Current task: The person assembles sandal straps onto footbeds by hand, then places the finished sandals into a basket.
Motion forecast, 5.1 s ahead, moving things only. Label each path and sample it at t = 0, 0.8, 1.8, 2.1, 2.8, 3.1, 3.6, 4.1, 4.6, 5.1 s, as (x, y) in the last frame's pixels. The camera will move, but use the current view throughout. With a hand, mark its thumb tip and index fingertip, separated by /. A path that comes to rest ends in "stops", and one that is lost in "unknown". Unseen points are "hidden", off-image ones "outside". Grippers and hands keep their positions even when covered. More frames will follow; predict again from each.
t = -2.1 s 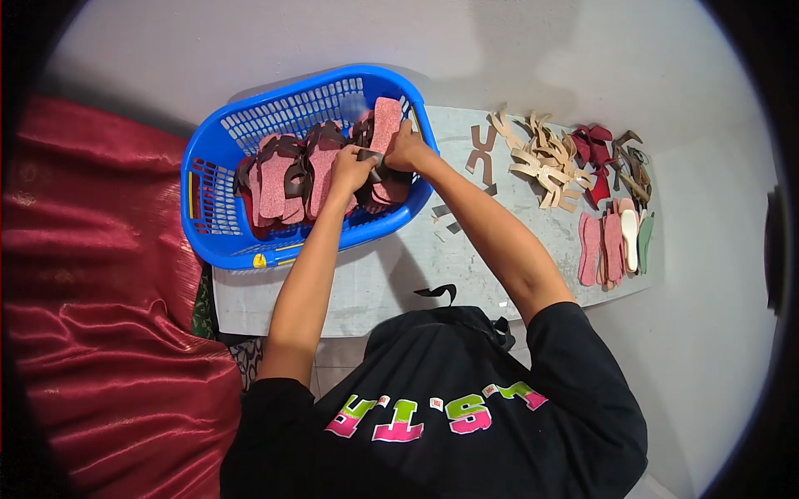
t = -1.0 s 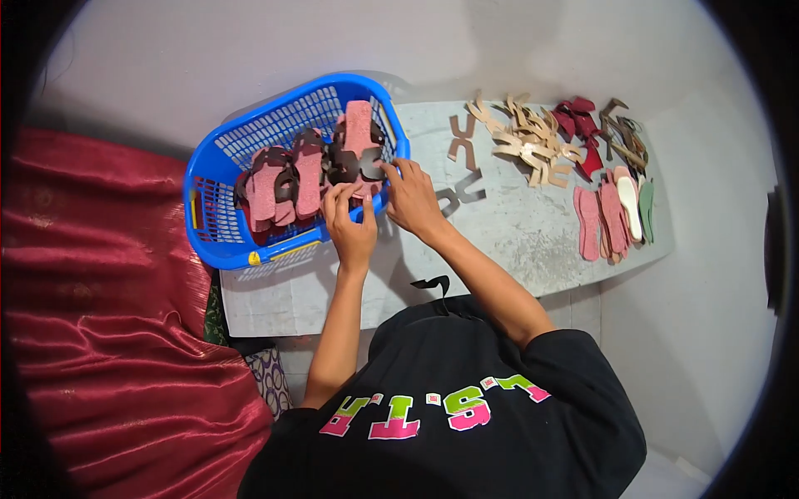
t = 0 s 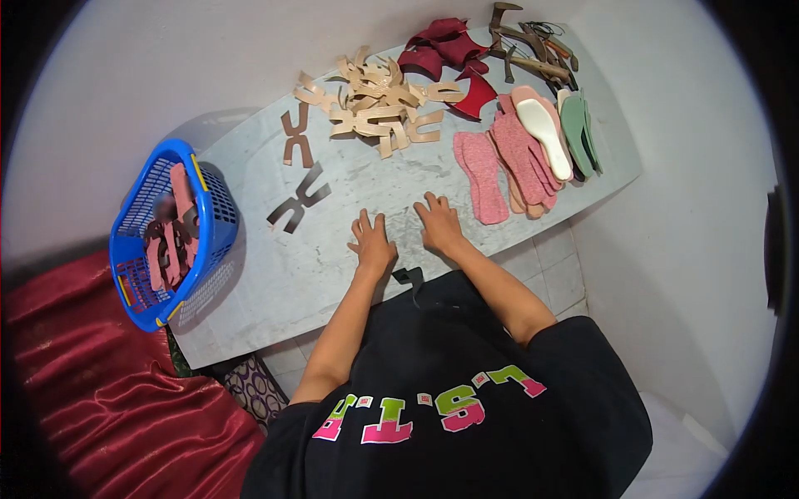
pink speckled footbed: (481, 175) (479, 173) (401, 197) (396, 199) (455, 166) (467, 164) (389, 205) (371, 227) stops
pink speckled footbed: hidden (484, 178) (425, 200) (423, 196) (475, 164) (482, 167) (475, 177) stops
left hand: (391, 246)/(381, 219) (476, 173)/(467, 144) (406, 219)/(398, 203) (399, 219)/(392, 203) (463, 185)/(457, 169) (469, 183)/(465, 167) (396, 221)/(391, 210) (375, 265)/(356, 226) (376, 269)/(363, 225) (356, 204)/(354, 196)
right hand: (427, 230)/(418, 205) (490, 216)/(498, 194) (410, 247)/(409, 211) (413, 246)/(409, 211) (485, 195)/(479, 174) (492, 193)/(487, 168) (444, 210)/(439, 187) (395, 250)/(387, 223) (394, 254)/(377, 222) (391, 196)/(392, 185)

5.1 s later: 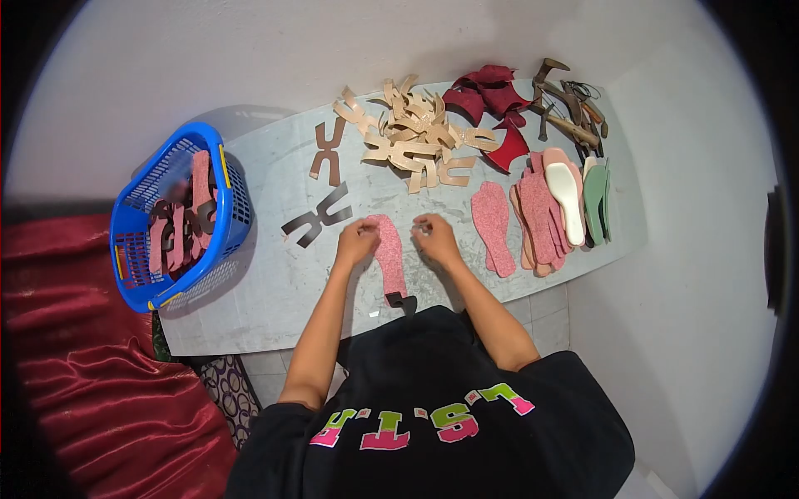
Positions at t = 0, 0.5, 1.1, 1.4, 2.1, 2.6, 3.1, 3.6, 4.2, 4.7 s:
beige H-shaped strap: (396, 152) (399, 156) (385, 224) (387, 241) (387, 229) (387, 232) (390, 223) (420, 229) (410, 222) (395, 222)
left hand: (377, 234)/(376, 225) (365, 161)/(366, 159) (353, 233)/(358, 230) (365, 259)/(368, 256) (359, 250)/(364, 247) (373, 246)/(376, 238) (376, 247)/(384, 238) (360, 247)/(390, 241) (385, 250)/(401, 237) (356, 247)/(383, 236)
right hand: (414, 233)/(416, 223) (423, 172)/(426, 164) (427, 231)/(426, 227) (412, 255)/(413, 250) (401, 246)/(408, 241) (403, 247)/(412, 234) (402, 246)/(405, 233) (430, 224)/(425, 220) (407, 233)/(411, 228) (440, 223)/(451, 215)

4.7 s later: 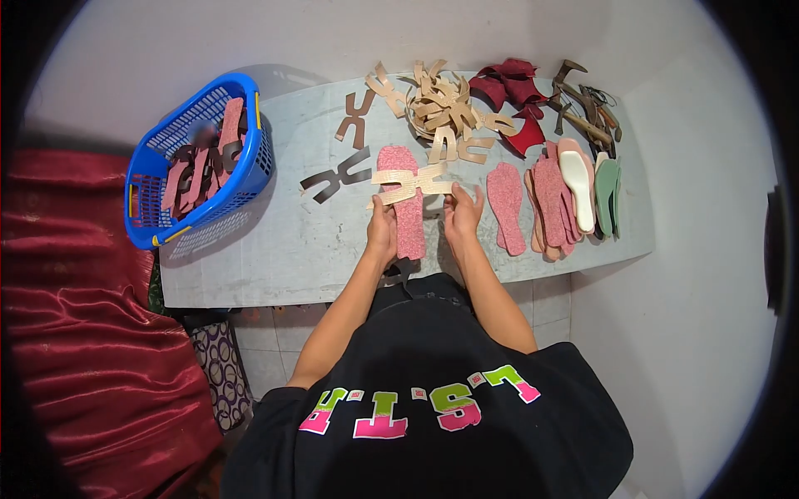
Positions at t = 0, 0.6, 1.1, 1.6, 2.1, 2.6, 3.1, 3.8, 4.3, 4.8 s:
left hand: (374, 195)/(401, 191) (378, 197)/(402, 196) (379, 199)/(396, 202) (402, 206)/(398, 205) (388, 205)/(392, 202) (395, 209)/(393, 204) (397, 208)/(370, 194) (397, 206)/(366, 185) (399, 207)/(379, 186) (400, 207)/(391, 194)
right hand: (457, 184)/(468, 181) (413, 207)/(422, 192) (410, 208)/(421, 187) (417, 202)/(429, 186) (411, 207)/(421, 194) (416, 211)/(428, 194) (419, 211)/(429, 179) (415, 207)/(415, 190) stops

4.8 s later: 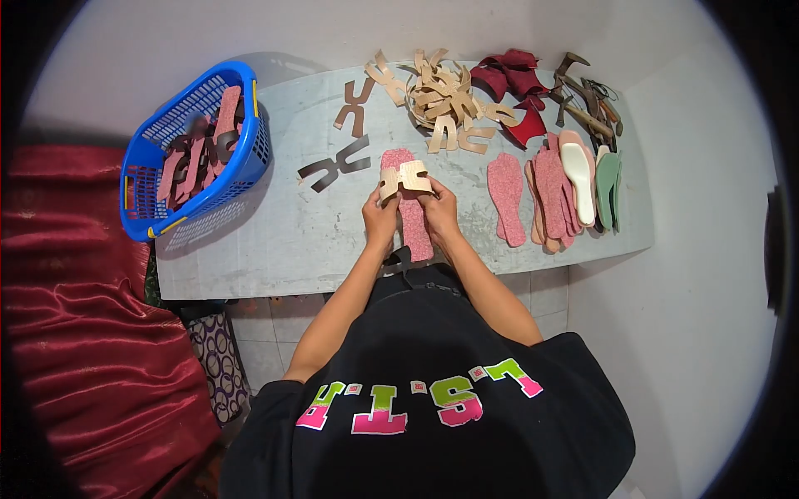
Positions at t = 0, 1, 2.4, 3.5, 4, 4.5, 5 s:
beige H-shaped strap: (404, 178) (413, 184) (407, 194) stops

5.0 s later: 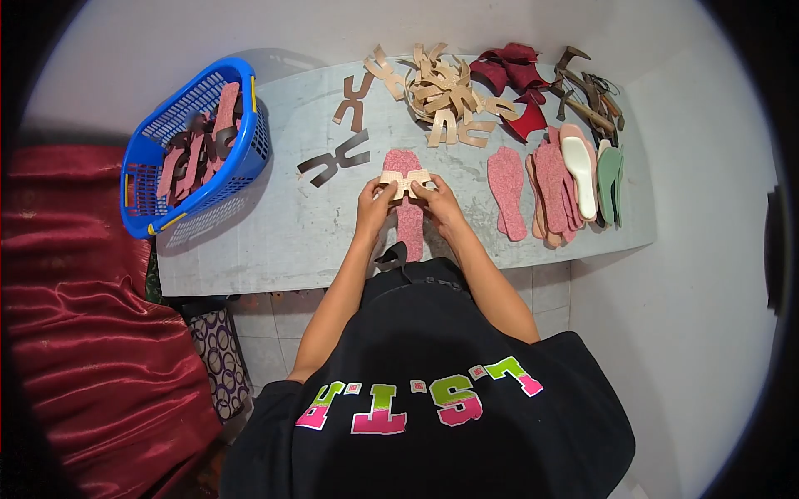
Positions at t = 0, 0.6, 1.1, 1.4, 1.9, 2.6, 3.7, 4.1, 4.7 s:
pink speckled footbed: (407, 206) (404, 206) (408, 203) (407, 203) (412, 205) (380, 216) (224, 141) (234, 128) (222, 130)
beige H-shaped strap: (404, 182) (400, 182) (407, 176) (403, 177) (408, 179) (371, 192) (226, 115) (234, 104) (222, 107)
left hand: (394, 185)/(390, 178) (391, 195)/(384, 183) (394, 189)/(391, 178) (392, 188)/(389, 178) (396, 187)/(392, 177) (360, 200)/(355, 190) (189, 134)/(193, 126) (206, 116)/(207, 112) (200, 121)/(196, 121)
right hand: (412, 184)/(417, 177) (406, 200)/(409, 177) (415, 189)/(416, 172) (414, 187)/(412, 172) (418, 185)/(416, 174) (382, 200)/(391, 179) (220, 127)/(229, 108) (227, 120)/(237, 100) (214, 123)/(211, 115)

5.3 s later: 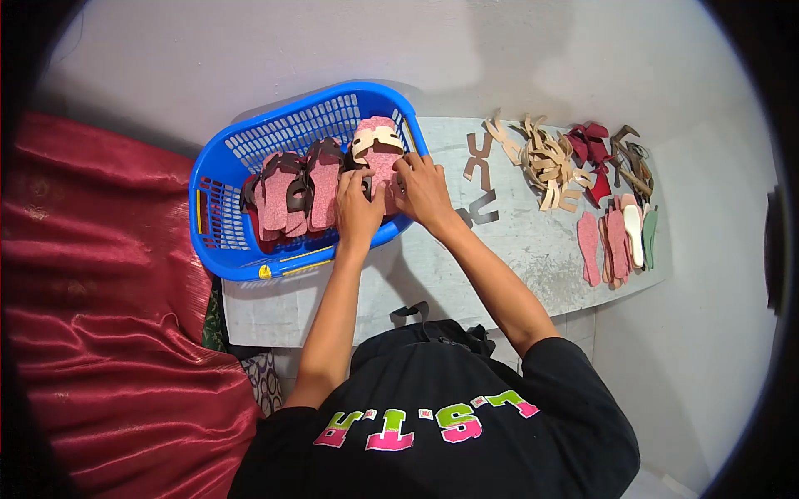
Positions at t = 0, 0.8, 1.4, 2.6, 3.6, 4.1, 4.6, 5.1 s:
pink speckled footbed: (588, 247) (588, 247) (587, 242) (512, 249) (514, 256) stops
beige H-shaped strap: hidden hidden hidden (549, 180) (547, 173) (544, 195) (536, 243) (538, 242)
left hand: (382, 185)/(371, 175) (525, 275)/(529, 258) (587, 238)/(583, 219) (517, 272)/(507, 254) (535, 180)/(532, 180) (524, 180)/(529, 183) (535, 243)/(535, 238) (539, 249)/(537, 245)
right hand: (399, 189)/(399, 170) (541, 284)/(547, 267) (598, 275)/(605, 258) (530, 287)/(534, 262) (555, 191)/(555, 181) (556, 200)/(557, 198) (550, 253)/(549, 246) (545, 256)/(543, 244)

